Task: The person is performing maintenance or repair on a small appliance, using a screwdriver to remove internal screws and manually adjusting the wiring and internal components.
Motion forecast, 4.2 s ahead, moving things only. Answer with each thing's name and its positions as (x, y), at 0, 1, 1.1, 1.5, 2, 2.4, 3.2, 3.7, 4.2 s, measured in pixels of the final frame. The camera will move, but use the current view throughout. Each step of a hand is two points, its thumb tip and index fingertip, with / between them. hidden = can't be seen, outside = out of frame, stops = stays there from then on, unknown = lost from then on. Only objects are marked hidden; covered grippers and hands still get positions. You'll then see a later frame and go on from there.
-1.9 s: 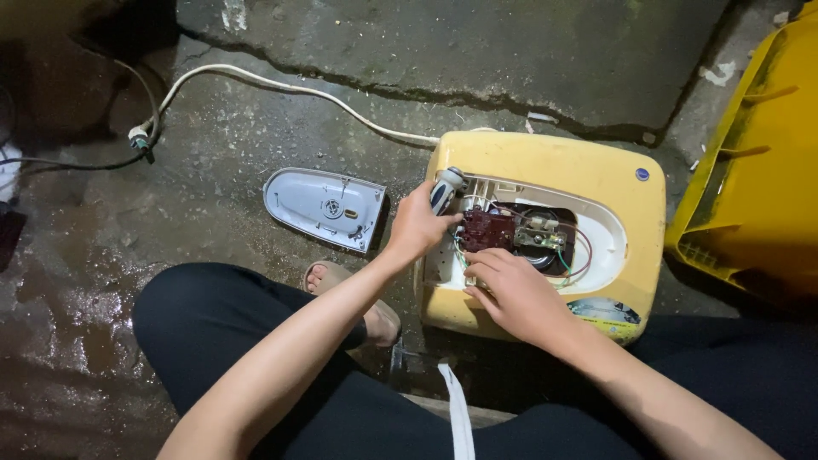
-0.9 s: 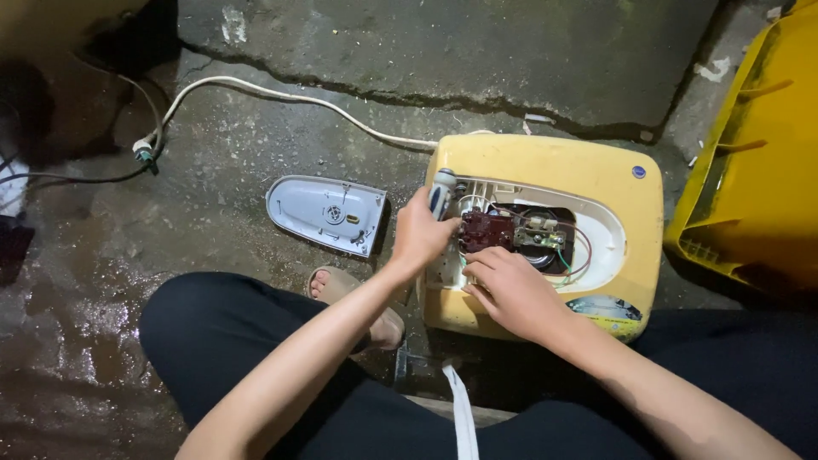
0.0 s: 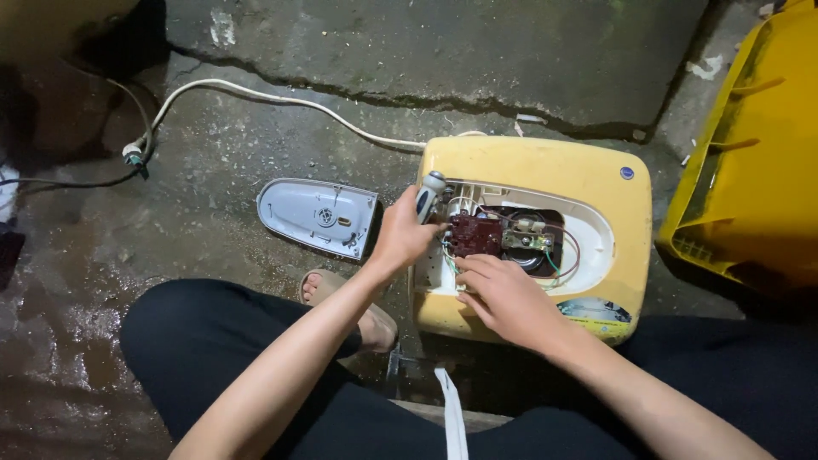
grey and blue screwdriver: (424, 203) (420, 203) (416, 205) (402, 218) (409, 218) (419, 222) (484, 244) (561, 215) (570, 216)
left hand: (450, 225)/(431, 200) (446, 226)/(430, 202) (445, 229)/(428, 205) (433, 236)/(410, 225) (439, 234)/(423, 216) (445, 227)/(431, 219) (379, 196)/(391, 177) (349, 230)/(345, 229) (357, 226)/(358, 220)
right hand: (462, 298)/(463, 288) (467, 293)/(463, 281) (467, 287)/(462, 276) (477, 279)/(473, 269) (478, 279)/(475, 271) (479, 280)/(475, 270) (488, 271)/(468, 286) (560, 203)/(547, 244) (562, 216)/(544, 247)

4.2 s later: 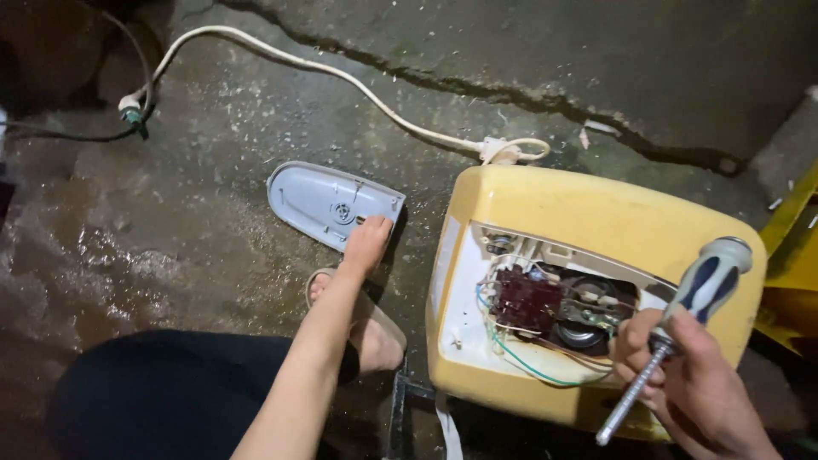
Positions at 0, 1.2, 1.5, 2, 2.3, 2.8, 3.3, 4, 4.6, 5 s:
grey and blue screwdriver: (679, 317) (713, 324) (689, 312) (634, 329) (625, 331) (607, 342) (604, 345) (618, 341) (620, 343) (624, 345)
left hand: (384, 233)/(386, 225) (505, 305)/(514, 302) (505, 303)/(520, 296) (497, 296)/(508, 279) (495, 295)/(498, 282) (496, 297)/(498, 288) (499, 296)/(498, 287) (499, 300)/(497, 291) (503, 300)/(496, 296) (503, 300)/(499, 297)
right hand: (665, 311)/(633, 347) (666, 308)/(630, 300) (632, 307)/(619, 296) (582, 321)/(583, 302) (573, 327)/(577, 307) (560, 336)/(565, 318) (555, 337)/(558, 318) (569, 332)/(572, 314) (569, 337)/(572, 322) (572, 339)/(574, 323)

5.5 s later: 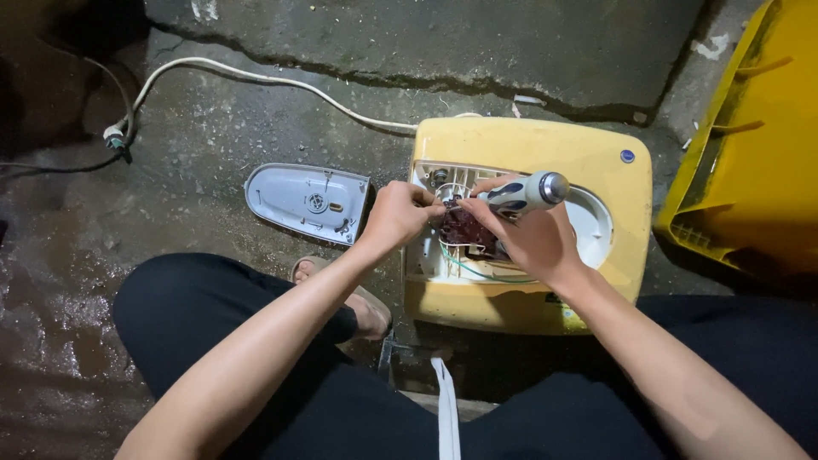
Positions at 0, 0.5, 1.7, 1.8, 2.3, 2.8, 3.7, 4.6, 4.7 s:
grey and blue screwdriver: (506, 195) (502, 197) (509, 179) (510, 179) (494, 190) (460, 190) (465, 193) stops
left hand: (440, 213)/(438, 210) (445, 215)/(441, 216) (445, 212)/(444, 210) (445, 212)/(444, 210) (458, 136)/(459, 135) (478, 195)/(485, 171) (472, 212)/(499, 177) (479, 200)/(499, 178) (483, 206)/(483, 188)
right hand: (467, 198)/(470, 191) (463, 199)/(470, 195) (467, 181)/(475, 186) (466, 182)/(475, 188) (454, 194)/(483, 202) (461, 219)/(458, 211) (480, 220)/(453, 196) (479, 237)/(454, 226) (469, 211)/(448, 203)

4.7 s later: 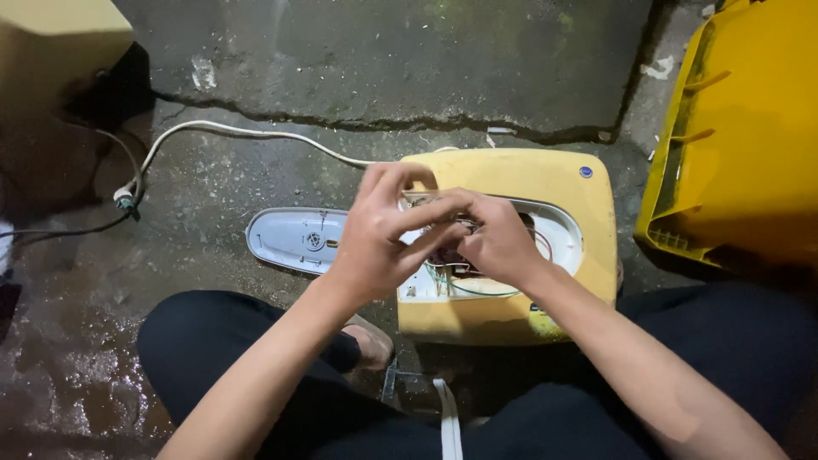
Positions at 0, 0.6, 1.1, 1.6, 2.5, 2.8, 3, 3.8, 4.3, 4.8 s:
grey and blue screwdriver: (445, 217) (440, 210) (440, 207) (458, 220) (452, 220) (454, 218) (450, 226) (528, 168) (501, 193) (470, 202)
left hand: (459, 223)/(457, 207) (450, 219)/(461, 199) (451, 217)/(454, 192) (456, 226)/(467, 208) (455, 233)/(473, 214) (424, 202)/(433, 169) (397, 175)/(401, 166) (420, 236)/(424, 234) (411, 234)/(415, 225) (389, 209)/(391, 203)
right hand: (450, 229)/(430, 224) (455, 230)/(430, 208) (455, 242)/(432, 228) (443, 232)/(446, 200) (436, 229)/(451, 220) (434, 241)/(444, 210) (434, 244)/(435, 216) (517, 170)/(533, 144) (474, 207)/(490, 176) (447, 210)/(461, 183)

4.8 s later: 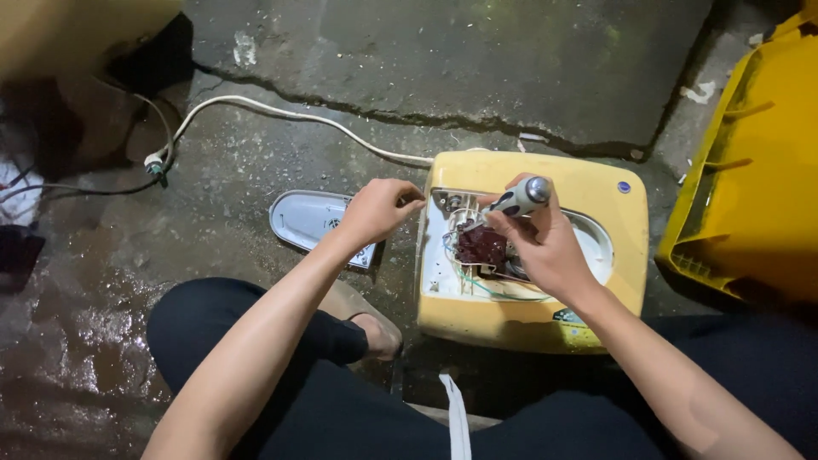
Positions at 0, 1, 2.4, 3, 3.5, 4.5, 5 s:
grey and blue screwdriver: (509, 204) (494, 227) (504, 259) (509, 241) (566, 227) (564, 207) (545, 191)
left hand: (418, 205)/(420, 199) (422, 202)/(426, 197) (352, 211)/(350, 209) (352, 236)/(353, 233) (355, 236)/(355, 238) (345, 208)/(348, 210) (444, 219)/(448, 210)
right hand: (485, 211)/(501, 185) (469, 221)/(494, 208) (478, 276)/(474, 246) (478, 255)/(481, 231) (548, 214)/(536, 217) (553, 187)/(535, 194) (519, 199)/(528, 179)

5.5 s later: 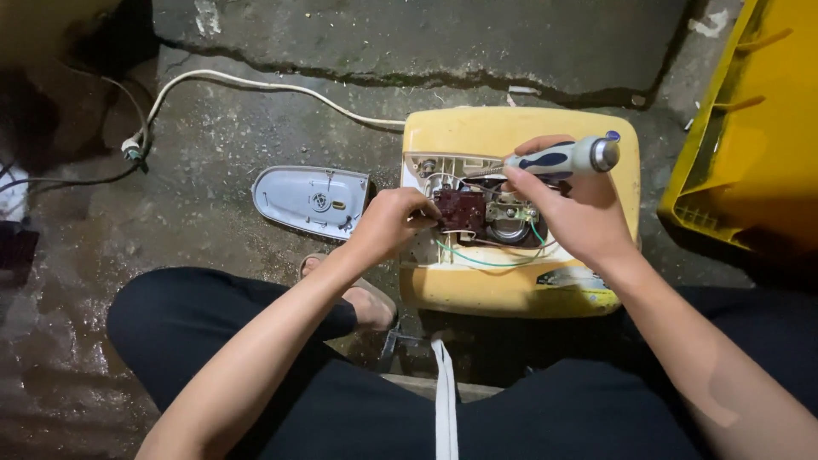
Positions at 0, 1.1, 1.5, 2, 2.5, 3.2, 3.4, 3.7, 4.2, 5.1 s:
grey and blue screwdriver: (539, 162) (495, 191) (479, 198) (482, 195) (485, 193) (491, 191) (494, 185) (503, 183) stops
left hand: (435, 224)/(437, 219) (417, 212)/(422, 206) (429, 225)/(433, 220) (431, 226)/(438, 222) (438, 228)/(438, 220) (444, 225)/(439, 223) (445, 221)/(439, 215) (442, 214)/(433, 209) (436, 209)/(437, 203) (439, 220)/(444, 219)
right hand: (505, 174)/(518, 151) (473, 205)/(475, 183) (458, 212)/(457, 191) (462, 210)/(462, 189) (466, 210)/(466, 189) (470, 205)/(473, 188) (473, 201)/(474, 184) (481, 199)/(481, 180) stops

